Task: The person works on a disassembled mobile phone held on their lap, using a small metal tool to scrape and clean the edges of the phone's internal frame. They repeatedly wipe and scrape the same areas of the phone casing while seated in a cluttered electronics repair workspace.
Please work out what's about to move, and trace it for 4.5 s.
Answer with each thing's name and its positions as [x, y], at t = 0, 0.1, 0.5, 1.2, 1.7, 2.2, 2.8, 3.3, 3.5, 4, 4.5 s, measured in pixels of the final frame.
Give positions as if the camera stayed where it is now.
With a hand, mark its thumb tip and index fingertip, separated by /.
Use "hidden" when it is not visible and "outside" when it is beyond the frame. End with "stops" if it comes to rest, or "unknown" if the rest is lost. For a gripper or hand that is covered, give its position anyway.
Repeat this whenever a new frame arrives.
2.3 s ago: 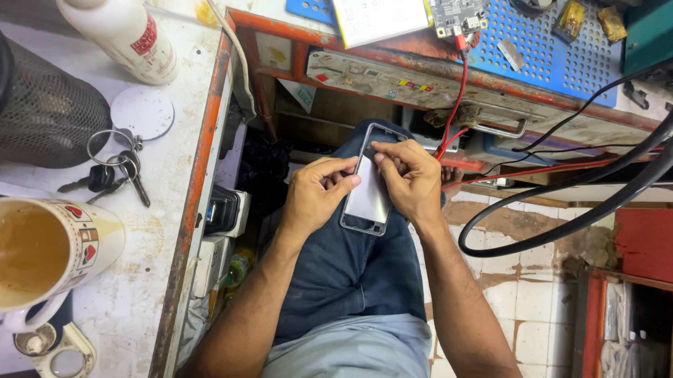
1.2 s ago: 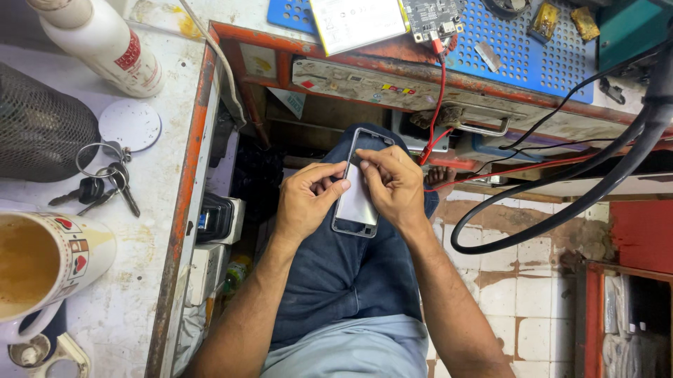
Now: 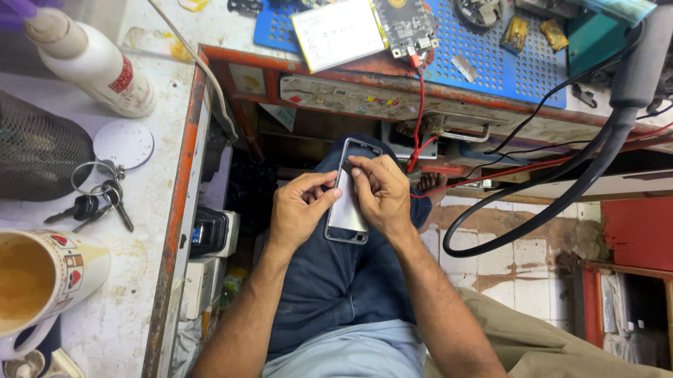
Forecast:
small metal scraping tool: [349, 167] [348, 170] [351, 167] [345, 178] [346, 179] [347, 173] [348, 174] [350, 172] [345, 181] [344, 187] [348, 178]
right hand: [357, 170]/[353, 158] [355, 172]/[350, 161] [358, 170]/[354, 158] [350, 179]/[346, 168] [352, 180]/[348, 169] [356, 176]/[354, 166] [354, 178]/[353, 167] [356, 175]/[356, 166] [350, 184]/[347, 174] [349, 188]/[345, 179] [355, 180]/[353, 171]

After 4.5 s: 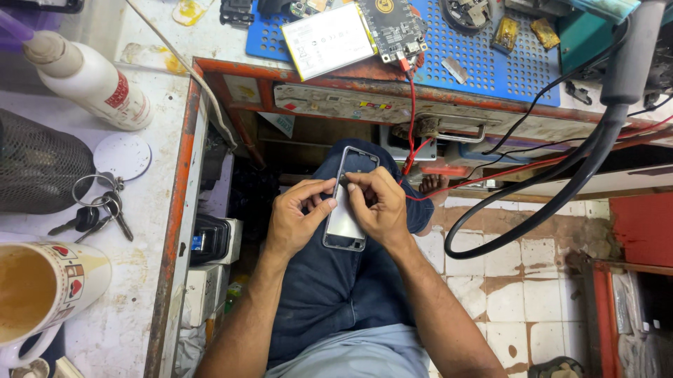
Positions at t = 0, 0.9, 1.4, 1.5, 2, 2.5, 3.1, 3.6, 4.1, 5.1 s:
left hand: [334, 203]/[334, 181] [334, 204]/[333, 181] [333, 202]/[333, 182] [333, 203]/[333, 182] [334, 203]/[332, 182] [332, 203]/[331, 183] [331, 202]/[333, 181] [340, 262]/[334, 181] stops
right hand: [353, 185]/[351, 175] [352, 182]/[352, 172] [354, 185]/[353, 177] [347, 195]/[345, 188] [348, 189]/[347, 181] [351, 190]/[350, 181] [352, 195]/[349, 185] [350, 198]/[348, 183] [348, 197]/[342, 184] [351, 197]/[349, 188]

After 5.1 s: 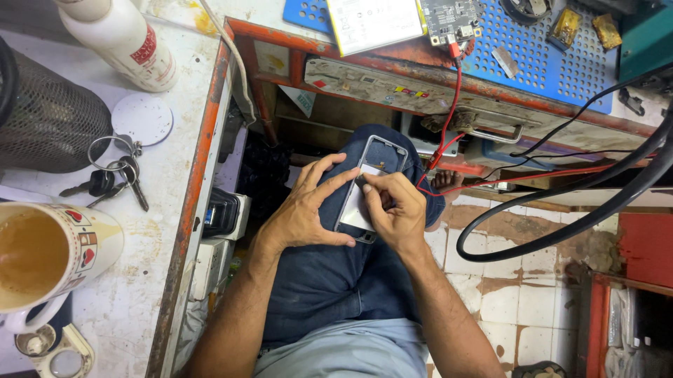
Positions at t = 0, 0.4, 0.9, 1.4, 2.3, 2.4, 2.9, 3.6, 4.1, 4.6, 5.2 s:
small metal scraping tool: [361, 182] [360, 183] [361, 181] [362, 180] [354, 193] [357, 185] [357, 188] [350, 203] [354, 198] stops
right hand: [368, 185]/[367, 176] [368, 187]/[367, 176] [368, 184]/[367, 174] [370, 184]/[369, 176] [361, 196]/[358, 188] [367, 189]/[367, 181] [366, 191]/[365, 184] [357, 205]/[355, 195] [362, 199]/[362, 191] stops

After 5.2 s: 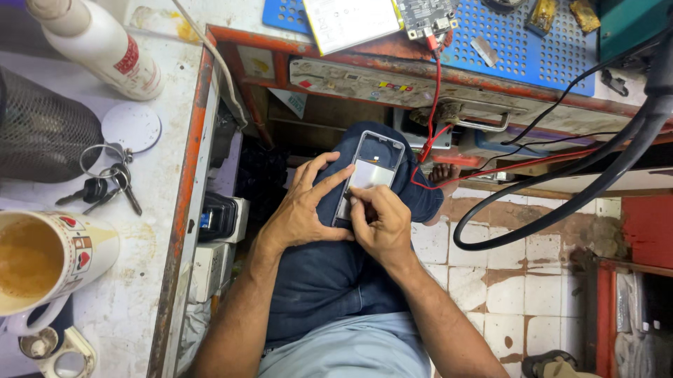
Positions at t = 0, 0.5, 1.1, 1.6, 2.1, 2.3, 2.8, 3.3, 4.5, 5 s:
right hand: [357, 201]/[354, 190] [353, 208]/[350, 199] [358, 199]/[354, 186] [362, 190]/[360, 176] [360, 192]/[359, 182] [357, 199]/[351, 188] [356, 194]/[354, 187] [360, 192]/[359, 182] [353, 199]/[350, 191] [354, 197]/[352, 189]

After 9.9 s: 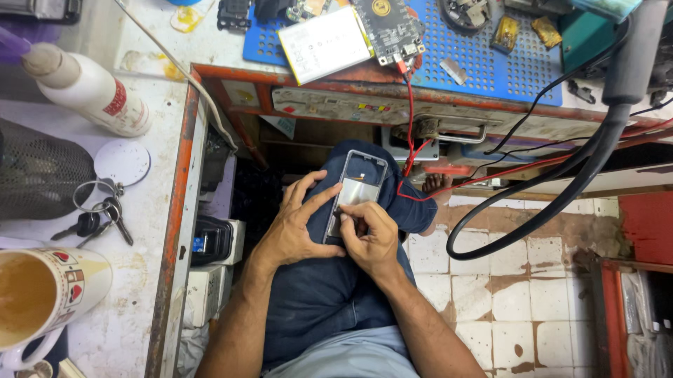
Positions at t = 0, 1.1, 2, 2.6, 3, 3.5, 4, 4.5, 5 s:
small metal scraping tool: [340, 213] [340, 215] [337, 217] [336, 217] [334, 223] [331, 225] [336, 219] stops
right hand: [348, 214]/[345, 207] [348, 216]/[344, 208] [344, 218]/[341, 211] [344, 219]/[341, 212] [342, 225]/[338, 219] [339, 227]/[335, 220] [344, 219]/[341, 211] stops

